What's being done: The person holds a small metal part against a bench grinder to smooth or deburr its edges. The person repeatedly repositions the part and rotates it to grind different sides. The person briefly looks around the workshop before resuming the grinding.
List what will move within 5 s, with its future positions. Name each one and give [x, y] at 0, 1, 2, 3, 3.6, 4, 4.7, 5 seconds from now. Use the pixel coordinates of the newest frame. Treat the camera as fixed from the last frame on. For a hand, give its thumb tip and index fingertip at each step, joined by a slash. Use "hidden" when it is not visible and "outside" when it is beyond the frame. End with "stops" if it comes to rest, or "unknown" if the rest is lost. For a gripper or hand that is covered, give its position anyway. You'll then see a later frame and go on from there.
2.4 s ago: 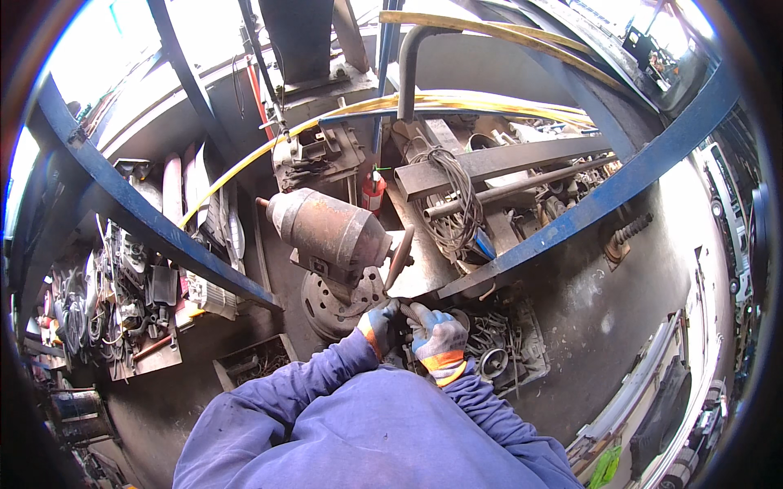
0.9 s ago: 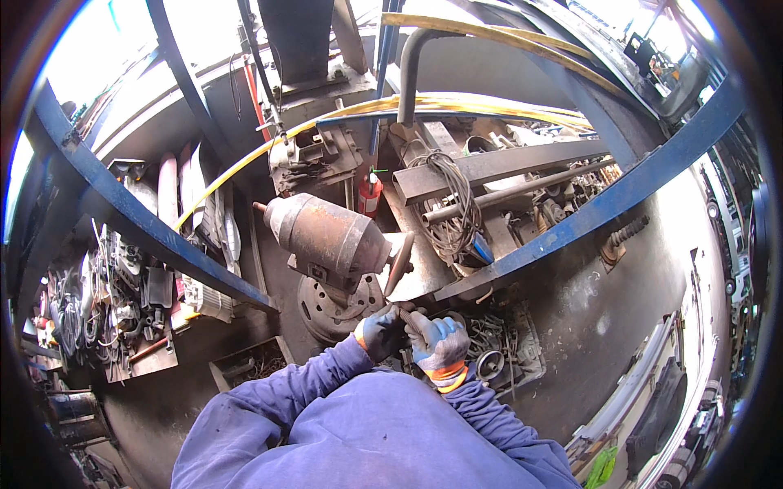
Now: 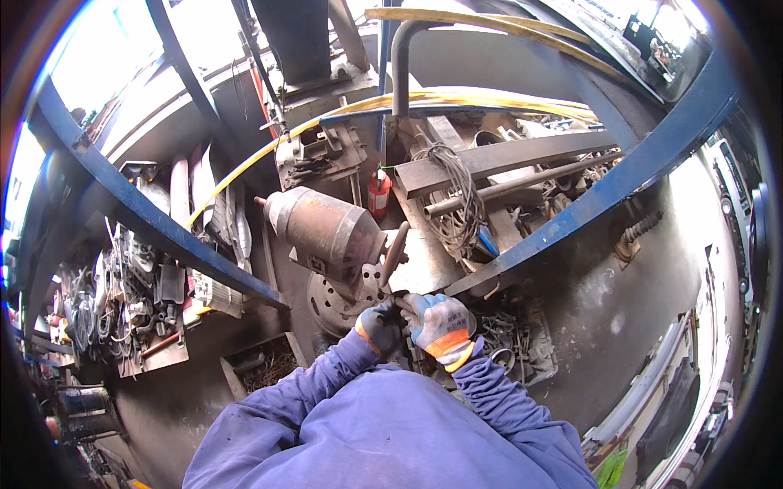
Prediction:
dark ribbed metal tube: [399, 300] [401, 292] [387, 300] [380, 290] stops
left hand: [390, 300]/[405, 299] [393, 295]/[409, 295] [359, 288]/[365, 289] [355, 279]/[359, 280] [342, 283]/[346, 280] [344, 288]/[346, 287] [349, 291]/[349, 287] [350, 288]/[353, 286]
right hand: [409, 316]/[411, 301] [411, 311]/[413, 296] [411, 307]/[408, 313] [405, 296]/[400, 298] [392, 295]/[392, 297] [395, 289]/[394, 290] [397, 293]/[400, 289] [401, 293]/[403, 286]

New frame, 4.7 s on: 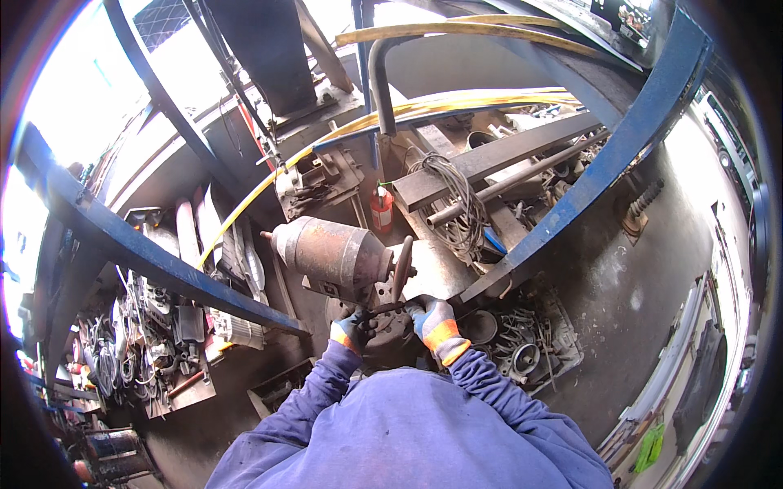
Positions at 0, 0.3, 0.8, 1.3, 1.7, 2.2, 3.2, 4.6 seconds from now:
right hand: [410, 306]/[412, 301] [413, 305]/[415, 299] [420, 304]/[422, 303] [415, 304]/[415, 301] [407, 306]/[409, 302] [424, 300]/[421, 301] [421, 301]/[420, 302] [415, 308]/[412, 303]

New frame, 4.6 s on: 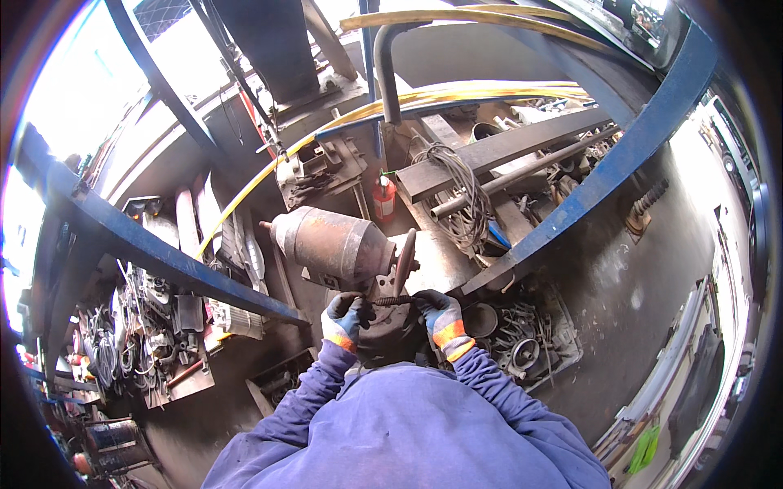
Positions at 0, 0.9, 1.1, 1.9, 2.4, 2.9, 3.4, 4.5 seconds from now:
left hand: [360, 299]/[363, 296] [374, 294]/[378, 294] [374, 295]/[377, 294] [372, 298]/[372, 293] [358, 299]/[360, 296] [366, 304]/[368, 296] [371, 304]/[375, 306] [365, 303]/[370, 304]
right hand: [417, 302]/[414, 297] [432, 296]/[428, 303] [433, 296]/[428, 302] [430, 299]/[425, 302] [415, 299]/[410, 304] [420, 307]/[417, 301] [416, 304]/[417, 305] [411, 300]/[410, 303]

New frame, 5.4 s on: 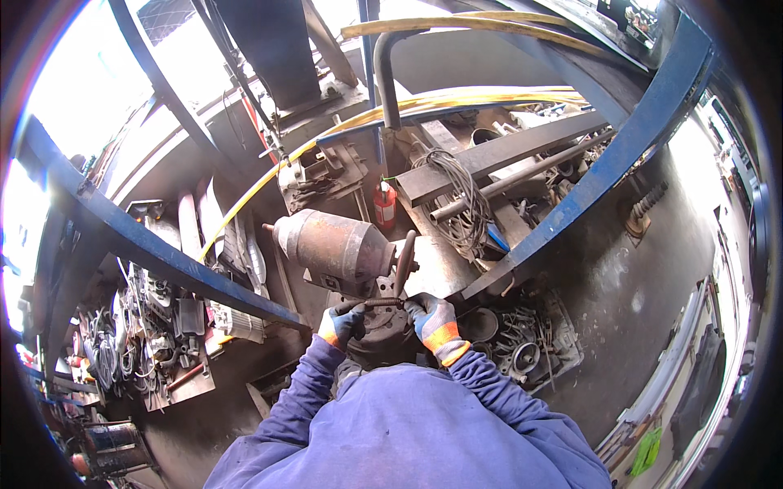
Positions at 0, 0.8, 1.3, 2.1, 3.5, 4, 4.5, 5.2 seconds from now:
dark ribbed metal tube: [382, 302] [385, 301] [401, 299] [404, 298] [379, 301] [381, 300] [402, 300] [400, 301]
left hand: [362, 304]/[369, 308] [367, 305]/[373, 308] [385, 304]/[391, 308] [388, 303]/[395, 308] [360, 304]/[364, 305] [362, 305]/[367, 303] [385, 306]/[391, 309] [384, 308]/[390, 312]
right hand: [409, 303]/[411, 302] [415, 303]/[415, 297] [431, 302]/[432, 299] [434, 300]/[432, 299] [405, 303]/[403, 306] [408, 303]/[405, 309] [430, 301]/[427, 302] [429, 301]/[426, 303]

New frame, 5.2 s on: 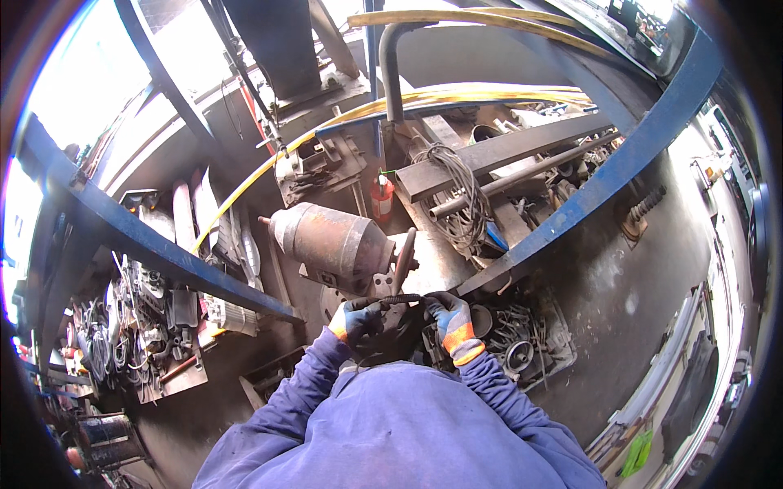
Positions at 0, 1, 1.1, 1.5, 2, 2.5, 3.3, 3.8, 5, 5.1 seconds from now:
dark ribbed metal tube: [398, 298] [390, 299] [385, 300] [382, 299] [379, 298] [377, 298] [394, 299] [395, 302] [411, 298] [411, 297]
left hand: [381, 305]/[387, 309] [370, 304]/[378, 308] [366, 304]/[374, 307] [360, 304]/[368, 305] [357, 303]/[364, 306] [357, 303]/[363, 305] [374, 306]/[381, 306] [374, 304]/[379, 309] [390, 304]/[397, 303] [389, 300]/[397, 303]
right hand: [427, 300]/[423, 301] [418, 301]/[414, 300] [414, 300]/[410, 300] [412, 300]/[410, 307] [409, 299]/[403, 306] [407, 298]/[402, 305] [427, 302]/[419, 305] [419, 300]/[417, 311] [432, 304]/[428, 309] [432, 304]/[427, 308]

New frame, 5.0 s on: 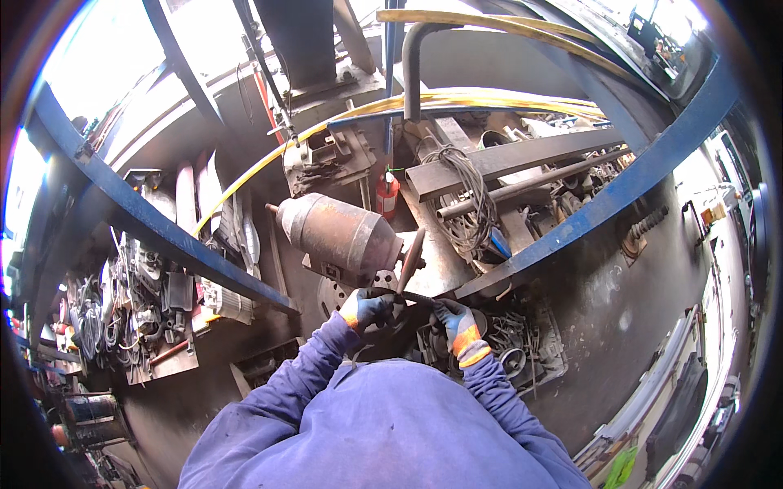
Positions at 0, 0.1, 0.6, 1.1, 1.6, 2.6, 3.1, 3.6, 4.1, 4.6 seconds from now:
dark ribbed metal tube: [414, 297] [414, 296] [402, 297] [390, 294] [409, 298] [390, 313] [410, 299] [394, 297] [382, 294] [378, 293]
left hand: [393, 301]/[400, 301] [392, 298]/[399, 301] [379, 302]/[383, 304] [367, 294]/[375, 298] [385, 298]/[394, 302] [365, 313]/[372, 312] [386, 300]/[391, 304] [370, 294]/[376, 299] [357, 293]/[366, 295] [351, 290]/[359, 294]
right hand: [434, 305]/[429, 309] [434, 304]/[429, 308] [421, 302]/[417, 302] [416, 300]/[409, 304] [434, 304]/[428, 310] [419, 319]/[413, 318] [436, 309]/[431, 312] [423, 303]/[416, 308] [411, 300]/[403, 307] [407, 298]/[400, 303]

